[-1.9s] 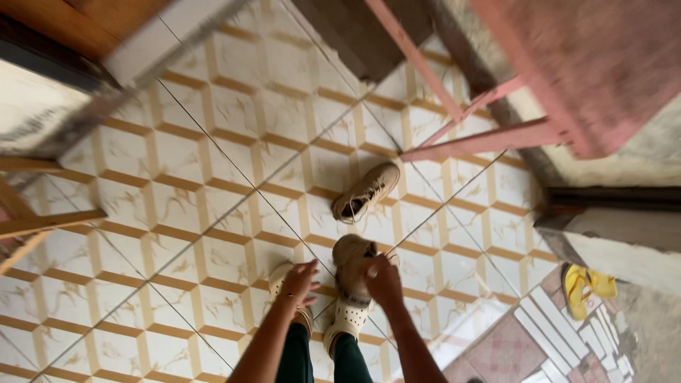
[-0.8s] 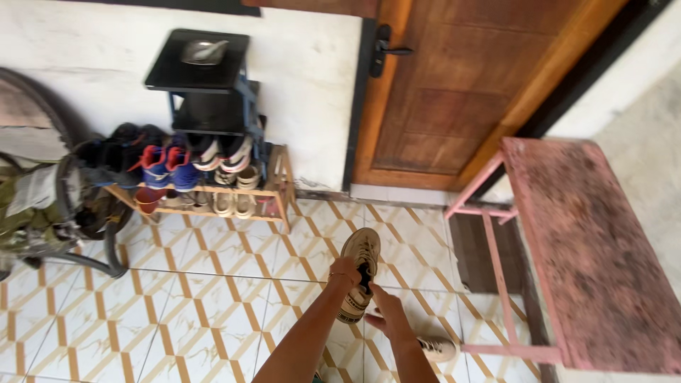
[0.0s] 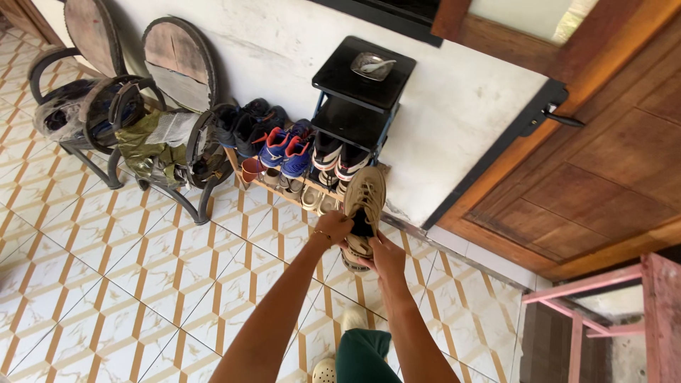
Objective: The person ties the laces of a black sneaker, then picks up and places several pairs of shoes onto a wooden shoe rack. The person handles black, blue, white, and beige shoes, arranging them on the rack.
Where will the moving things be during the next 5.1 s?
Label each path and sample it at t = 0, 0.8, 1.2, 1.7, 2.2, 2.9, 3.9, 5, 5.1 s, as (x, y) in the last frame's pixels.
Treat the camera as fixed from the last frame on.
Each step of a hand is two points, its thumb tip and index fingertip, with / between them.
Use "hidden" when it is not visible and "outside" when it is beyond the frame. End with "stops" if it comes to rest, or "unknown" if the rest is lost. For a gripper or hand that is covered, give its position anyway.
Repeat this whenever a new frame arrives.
beige lace-up sneaker: (363, 216) (328, 118) (327, 119) (326, 121) (332, 124) stops
left hand: (351, 221)/(350, 230) (322, 109)/(320, 114) (315, 113)/(319, 115) (314, 117)/(318, 118) (318, 191)/(317, 195) (372, 294)/(371, 305) outside outside (411, 382)/outside
right hand: (371, 239)/(372, 231) (336, 120)/(338, 117) (335, 106)/(338, 105) (330, 101)/(334, 103) (343, 181)/(345, 187) (373, 375)/(378, 373) outside outside outside

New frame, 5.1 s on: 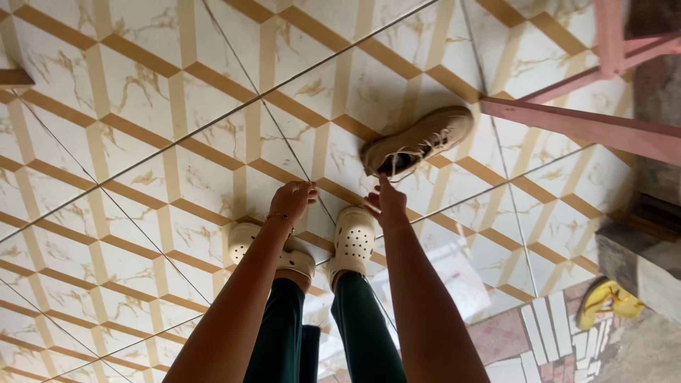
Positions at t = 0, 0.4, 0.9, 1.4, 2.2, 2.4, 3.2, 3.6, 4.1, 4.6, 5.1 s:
beige lace-up sneaker: (417, 144) (417, 144) (382, 170) (133, 191) hidden hidden hidden hidden hidden hidden hidden
left hand: (311, 181)/(317, 185) (267, 179)/(275, 183) (257, 194)/(269, 193) (123, 265)/(150, 228) unknown
right hand: (381, 178)/(375, 189) (386, 170)/(375, 175) (395, 187)/(392, 190) outside/(211, 352) unknown

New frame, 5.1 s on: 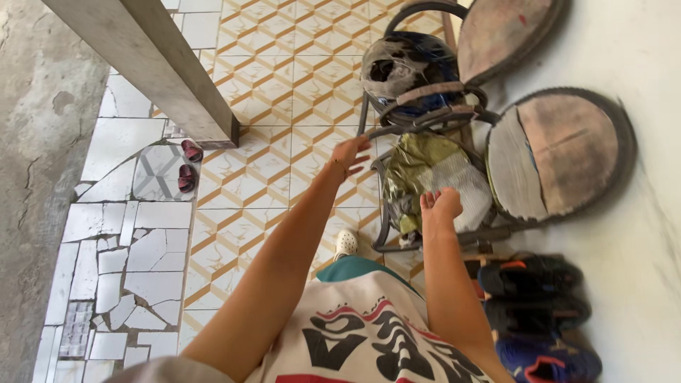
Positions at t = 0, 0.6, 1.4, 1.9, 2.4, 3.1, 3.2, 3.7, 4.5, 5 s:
tire chair with torn blue seat: (436, 69) (436, 69) (436, 69) (436, 69) (436, 69) (436, 69) (436, 69) (436, 57) (437, 48) (439, 43)
left hand: (363, 137)/(369, 140) (333, 47)/(338, 54) outside outside outside outside/(451, 7) outside/(447, 16) (444, 4)/(443, 15) stops
right hand: (447, 190)/(442, 192) (395, 87)/(393, 92) (395, 45)/(393, 44) outside outside outside/(421, 16) outside/(426, 14) (429, 5)/(432, 15) stops

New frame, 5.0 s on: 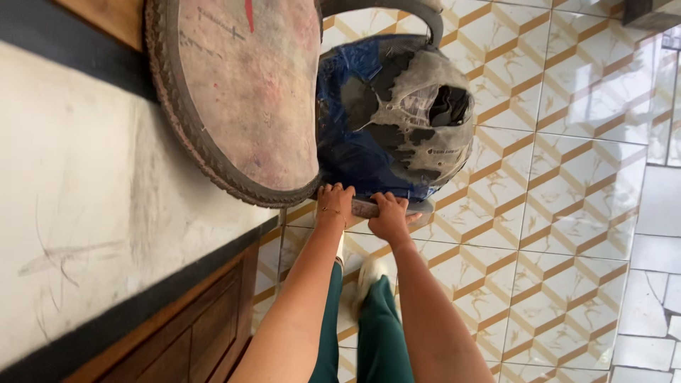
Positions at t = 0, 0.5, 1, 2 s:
tire chair with torn blue seat: (362, 115) (359, 114) (344, 177) (301, 179)
left hand: (345, 214)/(350, 194) (342, 216)/(349, 194) (330, 280)/(334, 257) (437, 81)/(440, 88)
right hand: (376, 218)/(369, 196) (372, 220)/(366, 200) (354, 284)/(354, 261) (526, 157)/(524, 141)

